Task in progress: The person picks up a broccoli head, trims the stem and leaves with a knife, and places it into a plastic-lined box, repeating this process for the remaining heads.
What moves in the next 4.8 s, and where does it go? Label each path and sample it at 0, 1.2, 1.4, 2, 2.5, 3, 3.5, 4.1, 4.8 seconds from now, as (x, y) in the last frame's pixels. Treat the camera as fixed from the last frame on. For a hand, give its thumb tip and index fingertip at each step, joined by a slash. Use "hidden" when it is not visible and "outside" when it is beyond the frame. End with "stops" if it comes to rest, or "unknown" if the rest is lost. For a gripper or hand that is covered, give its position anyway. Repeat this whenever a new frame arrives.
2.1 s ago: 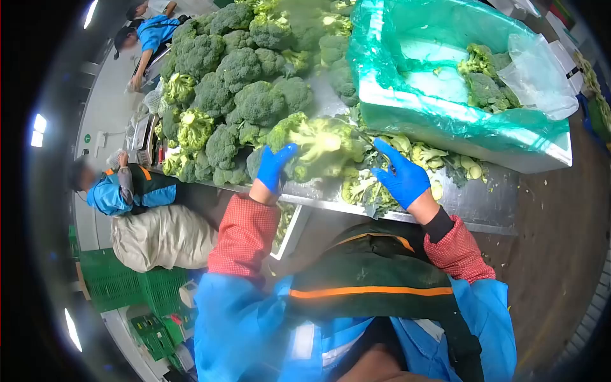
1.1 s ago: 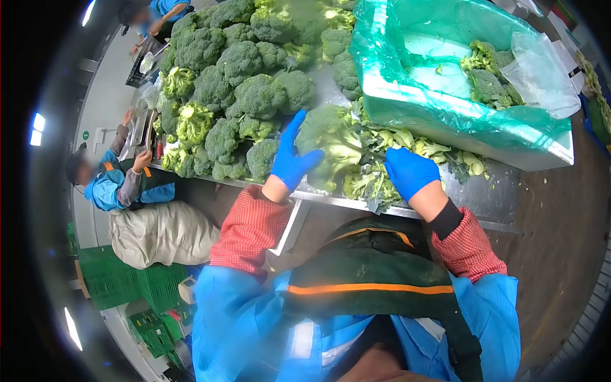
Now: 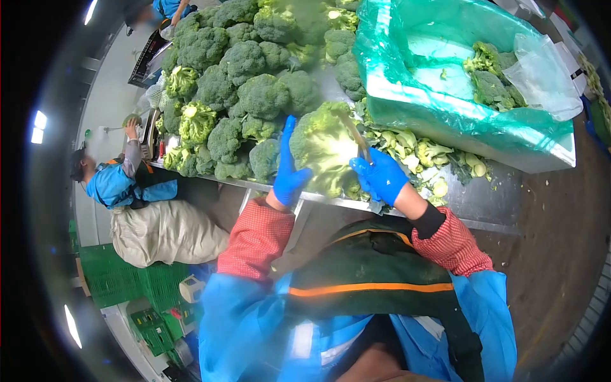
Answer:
curved knife: (361, 141) (411, 157) (441, 154) (473, 161) (498, 174) hidden hidden hidden hidden
broccoli head: (327, 150) (291, 7) hidden hidden hidden hidden hidden hidden hidden
broccoli head: (492, 91) (492, 91) (492, 91) (492, 91) (499, 88) (431, 47) (421, 43) (411, 45) (423, 45)
left hand: (312, 170)/(295, 120) (257, 1)/(263, 17) (317, 20)/(322, 20) (485, 95)/(521, 90) (501, 99)/(512, 90) (463, 79)/(450, 53) (437, 69)/(424, 43) (418, 57)/(398, 45) (418, 35)/(403, 41)
right hand: (355, 160)/(355, 167) (415, 180)/(406, 179) (435, 182)/(427, 177) (475, 181)/(468, 176) (497, 193)/(492, 185) (469, 201)/(461, 193) (490, 207)/(487, 202) (487, 198)/(483, 193) (485, 201)/(482, 196)

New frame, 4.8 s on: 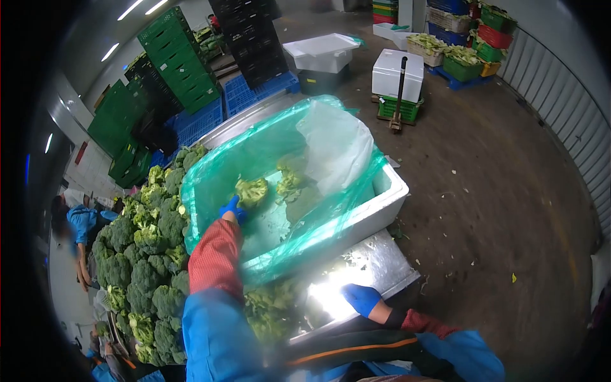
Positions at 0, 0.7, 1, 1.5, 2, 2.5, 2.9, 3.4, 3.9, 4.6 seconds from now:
curved knife: hidden (343, 270) hidden hidden hidden (331, 259) (265, 241) (272, 179) (254, 197) (230, 231)
broccoli head: (251, 192) (254, 195) (256, 198) (237, 177) (246, 188) (272, 204) (251, 212) (253, 211) (236, 221) (193, 259)
left hand: (236, 194)/(233, 202) (259, 196)/(231, 188) (258, 196)/(245, 194) (232, 176)/(241, 174) (242, 184)/(256, 179) (255, 220)/(247, 204) (236, 232)/(225, 220) (216, 229)/(195, 205) (209, 234)/(220, 220) (179, 270)/(180, 254)
right hand: (345, 294)/(343, 291) (354, 282)/(350, 281) (358, 273)/(356, 271) (347, 280)/(341, 274) (352, 280)/(347, 273) (327, 274)/(318, 263) (264, 271)/(266, 234) (267, 207)/(269, 203) (253, 211)/(253, 215) (241, 255)/(236, 244)

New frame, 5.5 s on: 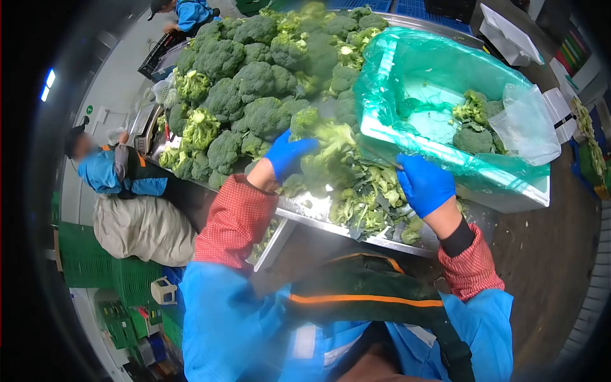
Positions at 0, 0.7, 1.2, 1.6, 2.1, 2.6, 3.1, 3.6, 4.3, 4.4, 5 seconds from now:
curved knife: (384, 161) (376, 164) (371, 166) (351, 181) (352, 171) (353, 162) (383, 182) hidden hidden hidden (455, 206)
broccoli head: (323, 148) (331, 166) (324, 157) (297, 157) (300, 168) (319, 167) (303, 37) hidden hidden hidden hidden
leafy broccoli head: (474, 140) (474, 140) (474, 140) (474, 140) (474, 140) (474, 140) (474, 140) (474, 140) (479, 134) (478, 135) (462, 96)
left hand: (316, 144)/(322, 133) (323, 165)/(321, 142) (310, 159)/(309, 130) (300, 172)/(302, 152) (279, 163)/(291, 153) (301, 154)/(321, 149) (284, 42)/(294, 41) (474, 142)/(486, 124) (479, 144)/(489, 115) (480, 145)/(487, 114) (466, 93)/(461, 72)
right hand: (398, 175)/(397, 162) (394, 194)/(396, 194) (380, 189)/(378, 188) (367, 188)/(365, 184) (364, 194)/(363, 190) (355, 193)/(354, 176) (386, 204)/(379, 197) (424, 220)/(423, 207) (459, 222)/(454, 216) (461, 224)/(454, 217) (458, 229)/(454, 223)

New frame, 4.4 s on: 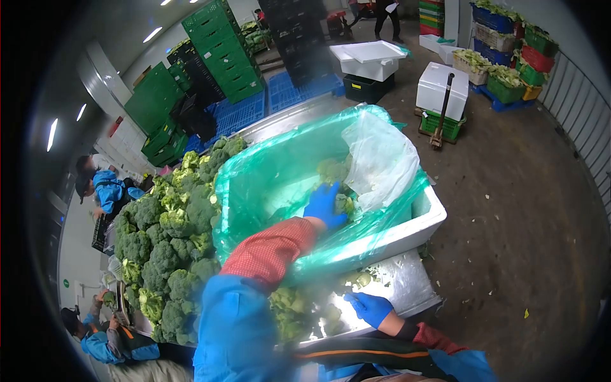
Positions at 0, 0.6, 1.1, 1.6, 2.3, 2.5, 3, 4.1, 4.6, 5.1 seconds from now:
curved knife: hidden (335, 294) hidden hidden hidden hidden hidden hidden hidden (258, 312)
leafy broccoli head: (341, 204) (299, 188) (182, 243) (240, 304) (270, 304) (253, 308) (236, 310) (224, 312) (219, 315) (213, 309)
left hand: (343, 215)/(334, 181) (293, 188)/(283, 169) (166, 253)/(178, 239) (233, 310)/(224, 297) (268, 311)/(243, 296) (241, 313)/(245, 302) (231, 322)/(212, 296) (208, 319)/(216, 308) (225, 329)/(197, 299) (210, 323)/(196, 304)
right hand: (355, 302)/(349, 298) (348, 311)/(345, 306) (298, 331)/(295, 325) (264, 326)/(266, 322) (281, 317)/(283, 314) (307, 314)/(312, 312) (286, 319)/(291, 317) (261, 329)/(268, 326) (249, 336)/(257, 332) (274, 330)/(276, 324)

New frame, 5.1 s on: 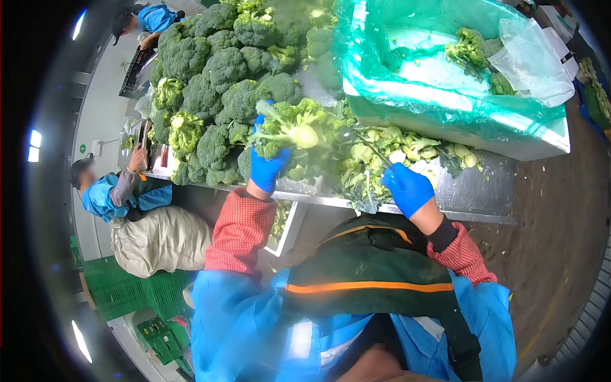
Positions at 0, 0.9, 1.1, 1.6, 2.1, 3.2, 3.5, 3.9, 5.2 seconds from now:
curved knife: (371, 148) (369, 137) hidden hidden hidden hidden (392, 142) hidden (417, 105)
leafy broccoli head: (296, 132) (281, 96) (273, 27) hidden hidden hidden hidden hidden hidden
long-stalked broccoli head: (468, 51) (468, 51) (468, 51) (468, 51) (474, 62) (329, 38) (331, 139) (355, 149) (352, 150)
left hand: (290, 152)/(272, 121) (279, 101)/(265, 75) (256, 27)/(247, 34) (466, 55)/(479, 29) (475, 61)/(484, 49) (297, 29)/(324, 29) (306, 131)/(324, 131) (337, 139)/(342, 138) (338, 142)/(335, 121)
right hand: (388, 178)/(388, 172) (372, 164)/(376, 165) (371, 168)/(375, 139) (436, 176)/(439, 156) (475, 180)/(477, 166) (423, 190)/(422, 176) (401, 175)/(399, 168) (394, 169)/(397, 167) (392, 142)/(393, 129)

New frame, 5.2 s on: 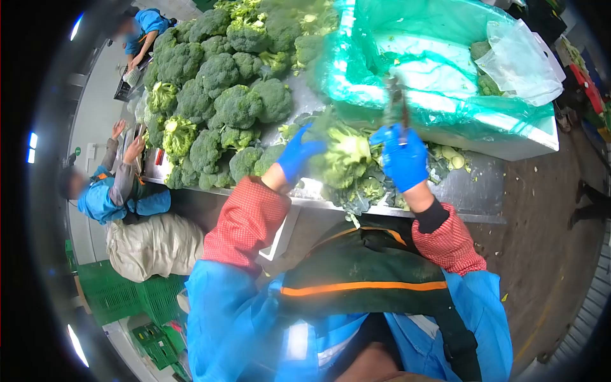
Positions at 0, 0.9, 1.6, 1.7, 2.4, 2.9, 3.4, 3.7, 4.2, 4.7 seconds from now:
curved knife: (400, 108) (382, 132) hidden hidden hidden (388, 101) (369, 160) (384, 159) (393, 172) (442, 165)
long-stalked broccoli head: (339, 153) (335, 150) (318, 136) (304, 131) (323, 145) (308, 144) (275, 76) (267, 29) (260, 13) outside
left hand: (324, 145)/(322, 125) (324, 159)/(314, 128) (306, 146)/(291, 119) (294, 141)/(278, 114) (310, 159)/(302, 127) (290, 143)/(293, 129) (258, 72)/(275, 68) (249, 38)/(272, 27) (240, 26)/(257, 23) (471, 68)/(472, 63)
right hand: (376, 144)/(377, 131) (380, 162)/(384, 163) (393, 172)/(395, 168) (394, 172)/(395, 165) (341, 157)/(345, 153) (360, 140)/(356, 129) (366, 167)/(364, 164) (388, 171)/(384, 168) (392, 176)/(391, 170) (446, 174)/(444, 163)

